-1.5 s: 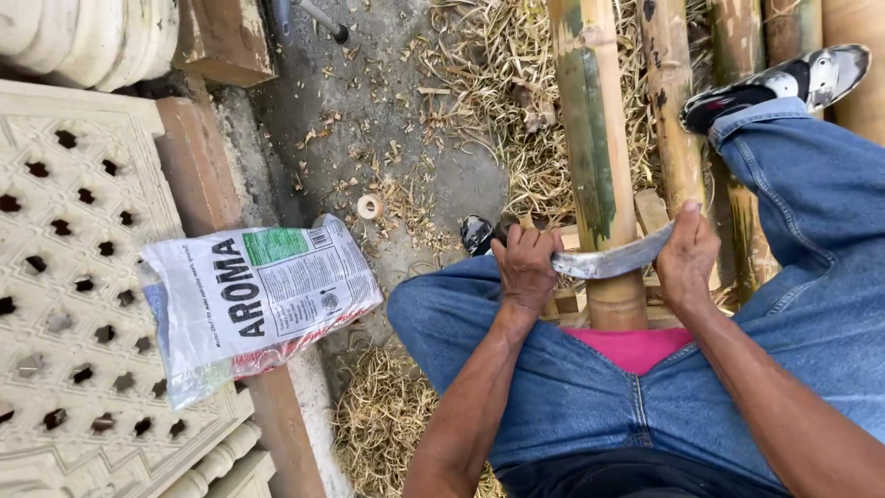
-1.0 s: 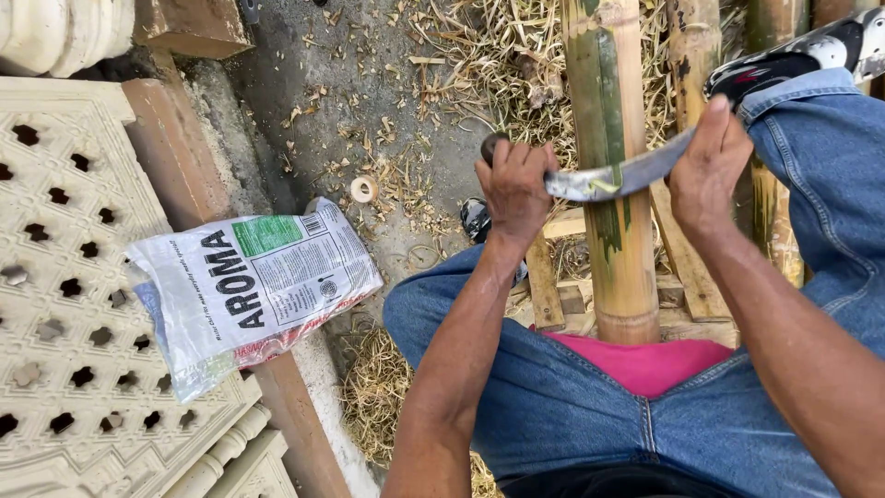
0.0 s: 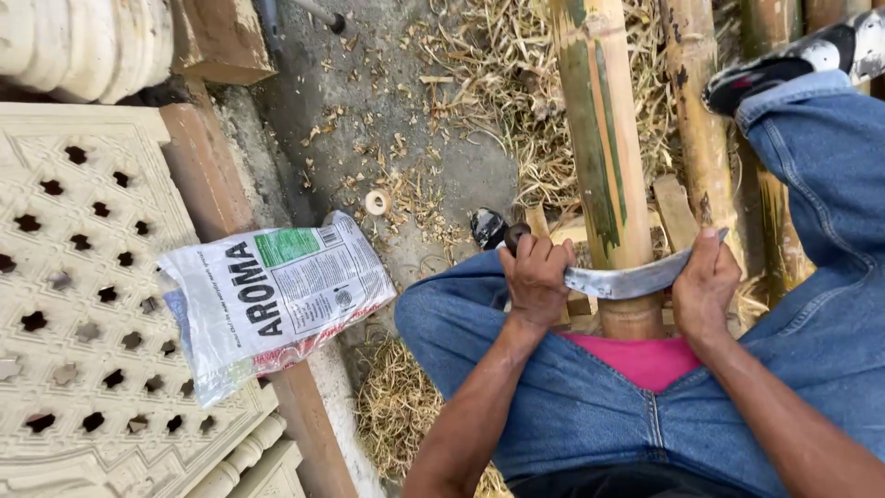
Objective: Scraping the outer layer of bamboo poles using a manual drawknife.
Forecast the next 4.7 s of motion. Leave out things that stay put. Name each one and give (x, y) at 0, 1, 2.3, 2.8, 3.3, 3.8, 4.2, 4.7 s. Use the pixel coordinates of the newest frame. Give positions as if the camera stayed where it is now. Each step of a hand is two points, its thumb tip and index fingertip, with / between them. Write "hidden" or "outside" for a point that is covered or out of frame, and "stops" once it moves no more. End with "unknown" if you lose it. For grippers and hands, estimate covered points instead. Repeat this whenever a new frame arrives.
curved metal knife with dark handle: (614, 284) (569, 36) outside (611, 263) (588, 106) (602, 185) (602, 195) (578, 40)
left hand: (573, 244)/(560, 262) (516, 12)/(511, 27) outside (573, 225)/(563, 241) (547, 65)/(535, 86) (554, 160)/(556, 168) (559, 160)/(548, 176) (532, 25)/(525, 42)
right hand: (707, 235)/(692, 269) outside outside/(667, 16) (702, 220)/(683, 245) (697, 32)/(669, 71) (704, 115)/(683, 150) (700, 130)/(677, 169) outside

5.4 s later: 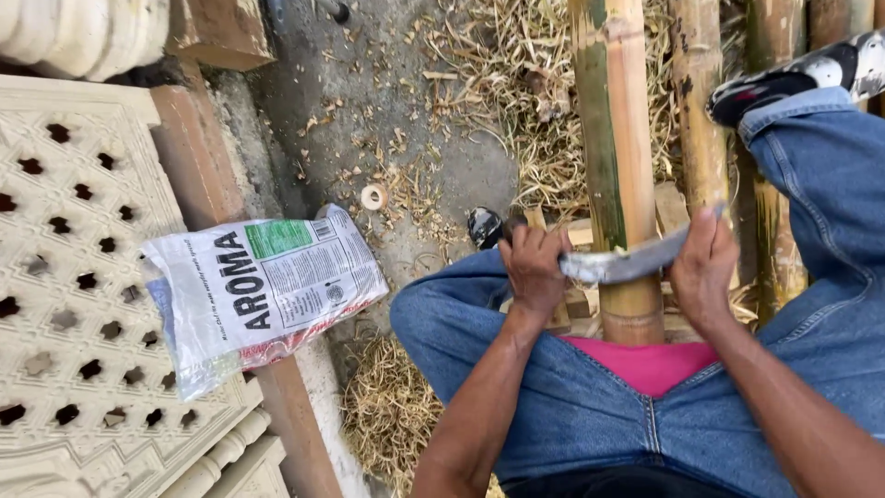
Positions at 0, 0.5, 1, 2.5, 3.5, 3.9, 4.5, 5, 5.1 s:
curved metal knife with dark handle: (611, 267) (587, 61) (625, 289) (627, 276) (616, 112) (624, 227) (615, 70) (615, 44) (610, 13)
left hand: (568, 234)/(558, 250) (546, 49)/(542, 62) (579, 255)/(571, 271) (579, 254)/(574, 265) (562, 102)/(557, 113) (573, 197)/(566, 212) (554, 48)/(548, 64) (556, 33)/(550, 44) outside
right hand: (706, 210)/(693, 242) outside/(695, 32) (707, 231)/(699, 258) (708, 217)/(700, 245) (717, 12)/(699, 55) (718, 167)/(699, 201) outside/(703, 31) outside/(696, 8) outside

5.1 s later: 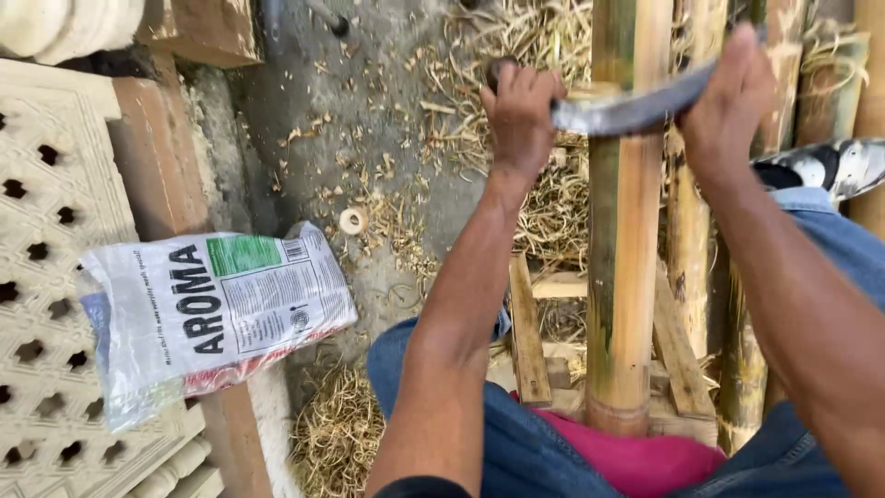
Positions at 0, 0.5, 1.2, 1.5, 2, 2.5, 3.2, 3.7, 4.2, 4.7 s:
curved metal knife with dark handle: (625, 113) (566, 90) (596, 255) (628, 397) (626, 339) (609, 153) (618, 395) (619, 253) (617, 155) (611, 362)
partly scraped green bamboo pole: (624, 221) (650, 220) (624, 250) stops
left hand: (560, 72)/(555, 82) (595, 149)/(601, 162) (553, 253)/(539, 268) (584, 366)/(571, 375) (581, 302)/(568, 315) (564, 123)/(559, 134) (573, 355)/(561, 369) (572, 217)/(561, 230) (571, 136)/(565, 140) (571, 319)/(559, 332)
right hand: (758, 22)/(726, 75) (602, 310)/(686, 272) (691, 295)/(678, 286) (718, 352)/(688, 373) (728, 295)/(703, 321) (733, 132)/(709, 168) (712, 359)/(689, 384) (731, 209)/(701, 236) (737, 99)/(707, 138) (713, 321)/(685, 348)

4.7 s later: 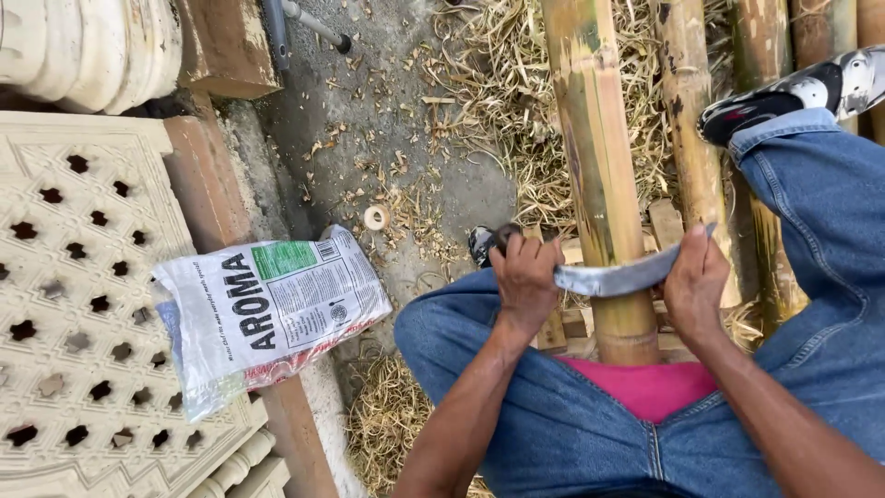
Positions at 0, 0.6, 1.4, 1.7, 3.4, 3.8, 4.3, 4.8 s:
curved metal knife with dark handle: (608, 281) (584, 72) (603, 211) (589, 105) (587, 67) (628, 320) (599, 149) (610, 176)
left hand: (563, 245)/(554, 260) (533, 55)/(530, 71) (551, 178)/(545, 192) (539, 74)/(530, 91) (544, 77)/(540, 76) (574, 288)/(568, 300) (549, 137)/(544, 152) (560, 170)/(556, 181)
right hand: (700, 225)/(681, 259) outside/(666, 27) (698, 154)/(675, 192) (694, 34)/(673, 75) unknown

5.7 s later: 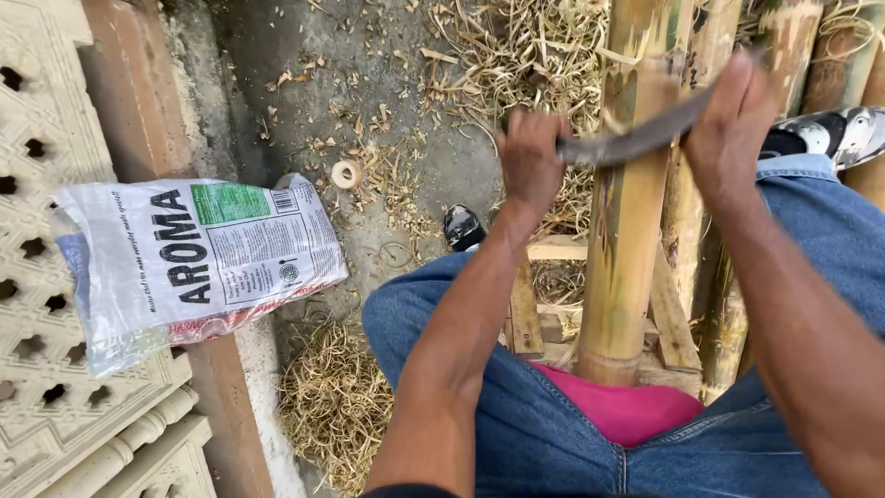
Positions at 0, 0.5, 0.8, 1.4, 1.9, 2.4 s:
curved metal knife with dark handle: (625, 145) (623, 225) (611, 337) (631, 162) (621, 324) (621, 219)
left hand: (573, 123)/(564, 137) (575, 197)/(566, 204) (559, 297)/(548, 312) (575, 142)/(574, 147) (573, 285)/(562, 298) (574, 175)/(560, 191)
right hand: (744, 58)/(717, 99) (734, 158)/(709, 198) (694, 298)/(677, 317) (758, 99)/(724, 130) (715, 285)/(691, 303) (735, 183)/(705, 209)

